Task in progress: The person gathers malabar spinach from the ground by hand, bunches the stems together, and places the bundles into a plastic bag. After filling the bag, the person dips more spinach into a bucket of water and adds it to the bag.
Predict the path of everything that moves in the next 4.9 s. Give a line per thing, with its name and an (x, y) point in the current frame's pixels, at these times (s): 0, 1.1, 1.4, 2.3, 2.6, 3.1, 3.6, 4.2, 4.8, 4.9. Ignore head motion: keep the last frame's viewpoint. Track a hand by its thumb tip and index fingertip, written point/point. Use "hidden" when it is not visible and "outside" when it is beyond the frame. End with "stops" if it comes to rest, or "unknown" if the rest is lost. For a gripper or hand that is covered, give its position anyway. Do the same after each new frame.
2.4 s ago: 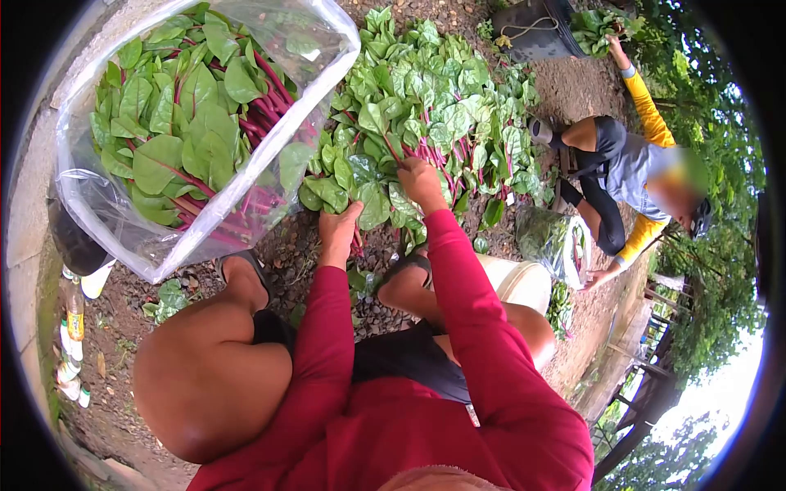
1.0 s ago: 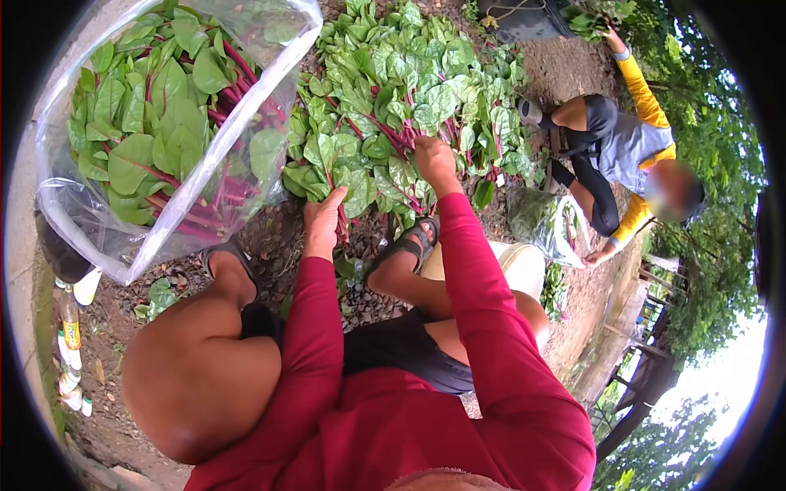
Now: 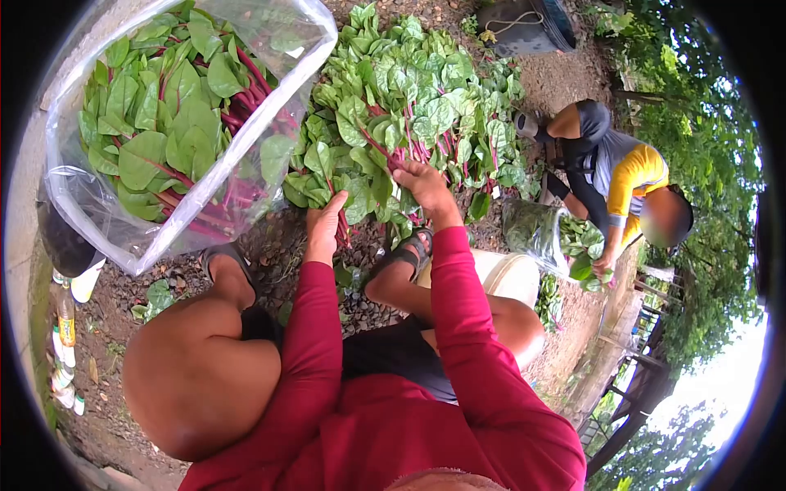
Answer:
right hand: (395, 176)/(393, 171) (350, 218)/(349, 220) (397, 171)/(395, 169) (397, 166)/(396, 164) (370, 204)/(369, 195) (379, 196)/(378, 193) (387, 176)/(391, 172) (349, 221)/(346, 207) (377, 179)/(377, 175) (390, 173)/(390, 169)

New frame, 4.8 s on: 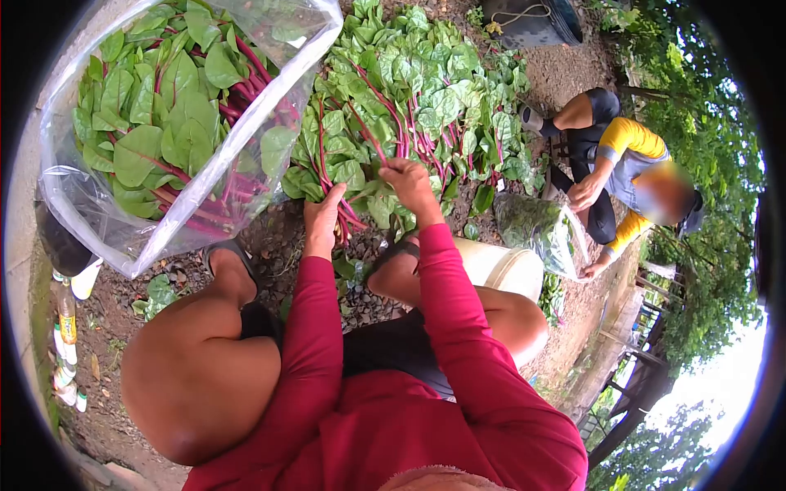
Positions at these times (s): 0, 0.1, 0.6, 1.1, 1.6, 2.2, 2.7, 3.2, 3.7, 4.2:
left hand: (343, 184)/(332, 176) (343, 184)/(333, 177) (333, 185)/(319, 184) (341, 193)/(338, 195) (340, 196)/(338, 194) (346, 185)/(329, 183) (341, 195)/(336, 190) (342, 194)/(334, 188) (346, 187)/(340, 185) (345, 191)/(326, 188)
right hand: (381, 171)/(382, 167) (395, 165)/(395, 161) (349, 206)/(348, 202) (363, 192)/(364, 191) (374, 186)/(377, 181) (351, 214)/(349, 202) (345, 127)/(370, 120) (361, 124)/(370, 123) (401, 150)/(401, 144) (360, 214)/(360, 206)

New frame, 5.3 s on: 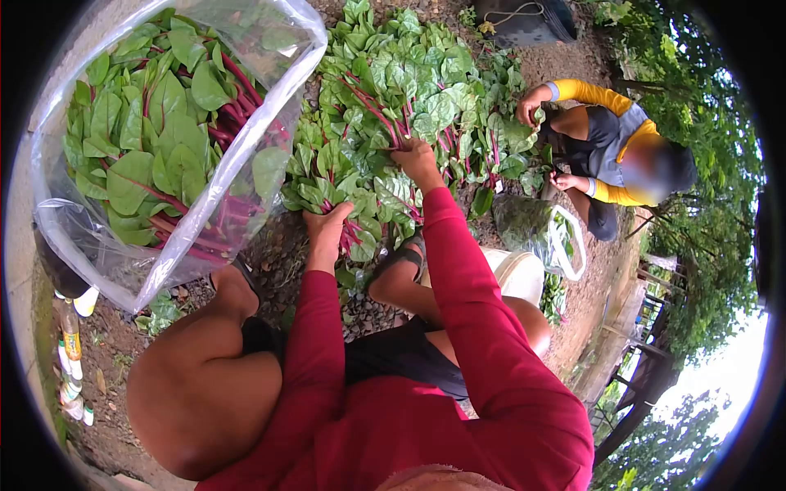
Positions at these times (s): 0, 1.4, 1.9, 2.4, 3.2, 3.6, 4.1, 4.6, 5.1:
bunch of malabar spinach: (329, 184) (341, 155) (356, 149) (576, 190) (525, 325) (505, 299) (502, 299) (498, 299) (537, 309)
left hand: (350, 204)/(322, 193) (338, 178)/(344, 188) (348, 181)/(355, 183) (413, 206)/(396, 186) (460, 286)/(474, 216) (398, 314)/(409, 244) (399, 298)/(411, 234) (411, 325)/(440, 259) (311, 353)/(321, 212)
right hand: (395, 154)/(399, 150) (346, 215)/(376, 180) (381, 192)/(401, 174) (588, 240)/(602, 227) (538, 316)/(541, 312) (492, 293)/(494, 282) (469, 293)/(472, 291) (495, 309)/(504, 303) (551, 324)/(554, 316)

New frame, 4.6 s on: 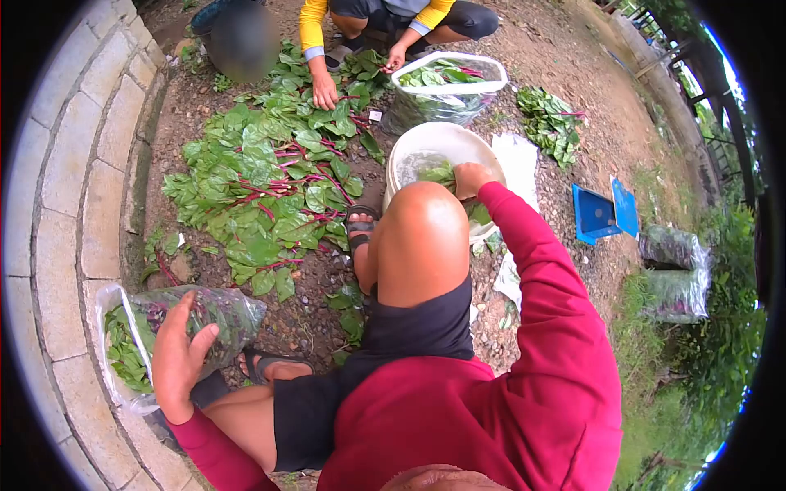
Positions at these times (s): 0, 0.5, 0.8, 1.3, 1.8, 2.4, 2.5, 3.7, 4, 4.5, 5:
bunch of malabar spinach: (452, 184) (468, 155) (473, 131) (283, 127) (247, 144) (222, 190) (222, 191) (208, 199) (216, 186) (224, 169) (193, 148)
clear plastic bag of spinach: (172, 340) (172, 340) (172, 340) (172, 340) (172, 340) (172, 340) (172, 340) (172, 340) (172, 340) (167, 329) (182, 315)
left hand: (210, 333)/(189, 296) (149, 370)/(123, 338) (152, 380)/(129, 353) (151, 358)/(128, 340) (148, 354)/(126, 339) (154, 332)/(139, 318) (150, 333)/(135, 318) (137, 325)/(137, 325) (130, 324)/(130, 325) (89, 345)/(87, 346) (108, 357)/(107, 358)
right hand: (459, 194)/(464, 180) (497, 148)/(493, 139) (504, 108)/(501, 103) (328, 91)/(322, 79) (285, 114)/(282, 105) (267, 146)/(256, 142) (266, 146)/(256, 141) (262, 160)/(249, 152) (271, 148)/(260, 140) (274, 141)/(264, 128) (249, 152)/(243, 133)

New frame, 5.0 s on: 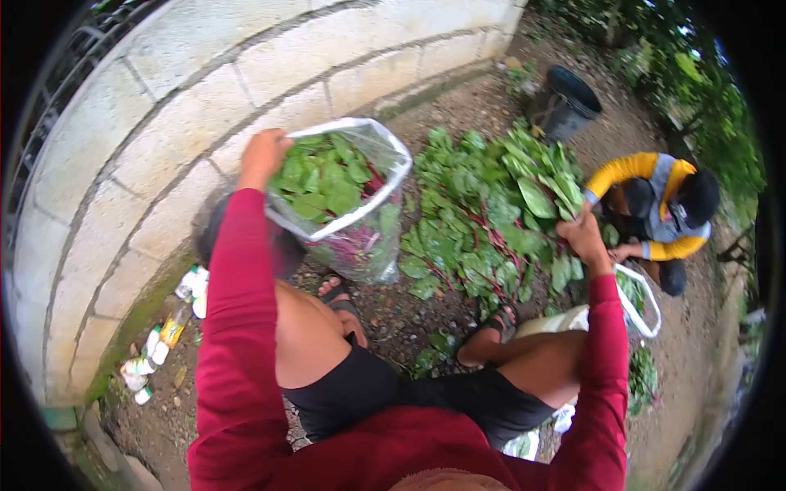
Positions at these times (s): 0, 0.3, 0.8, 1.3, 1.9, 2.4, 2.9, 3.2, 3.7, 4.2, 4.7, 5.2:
bunch of malabar spinach: (544, 178) (540, 136) (364, 60) (283, 177) (346, 169) (354, 172) (340, 177) (346, 161) stops
clear plastic bag of spinach: (340, 203) (341, 198) (354, 203) (355, 229) (324, 206) (312, 193) (332, 200) (335, 201) (338, 199) (342, 202) (348, 203) (358, 205)
left hand: (290, 141)/(284, 140) (294, 128)/(288, 132) (301, 127)/(299, 128) (246, 140)/(256, 131) (293, 119)/(299, 109) (286, 119)/(293, 107) (302, 112)/(299, 108) (289, 119)/(282, 110) (315, 224)/(306, 201) (287, 220)/(288, 206) (288, 216)/(284, 204) (423, 184)/(427, 177)
right hand: (561, 226)/(567, 212) (552, 196)/(554, 186) (399, 85)/(401, 72) (329, 201)/(323, 186) (375, 200)/(388, 172) (352, 192)/(352, 163) (351, 195)/(342, 172) (376, 144)/(367, 132) (408, 182)/(409, 179) (412, 170)/(410, 164) (429, 173)/(426, 175) (555, 221)/(551, 215)

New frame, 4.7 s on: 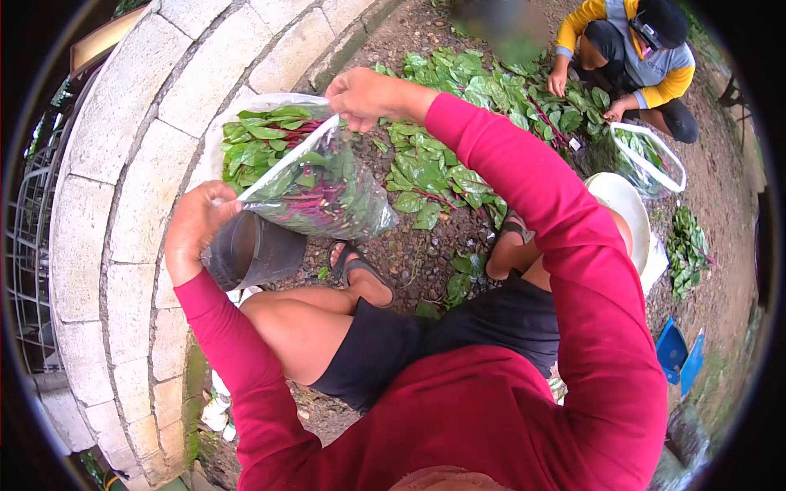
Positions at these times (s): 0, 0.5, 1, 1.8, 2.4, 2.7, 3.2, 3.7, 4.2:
left hand: (235, 209)/(228, 202) (305, 119)/(308, 111) (421, 126)/(421, 121) (463, 217)/(472, 210) (473, 242)/(474, 239) (475, 252)/(471, 248) (469, 248)/(469, 236) (467, 232)/(468, 228) (478, 234)/(484, 218)
right hand: (335, 107)/(335, 111) (501, 90)/(495, 87) (544, 112)/(541, 110) (537, 121)/(534, 122) (537, 118)/(534, 119) (536, 119)/(533, 119) (533, 121)/(532, 121) (530, 121)/(534, 123) (529, 128)/(527, 127)

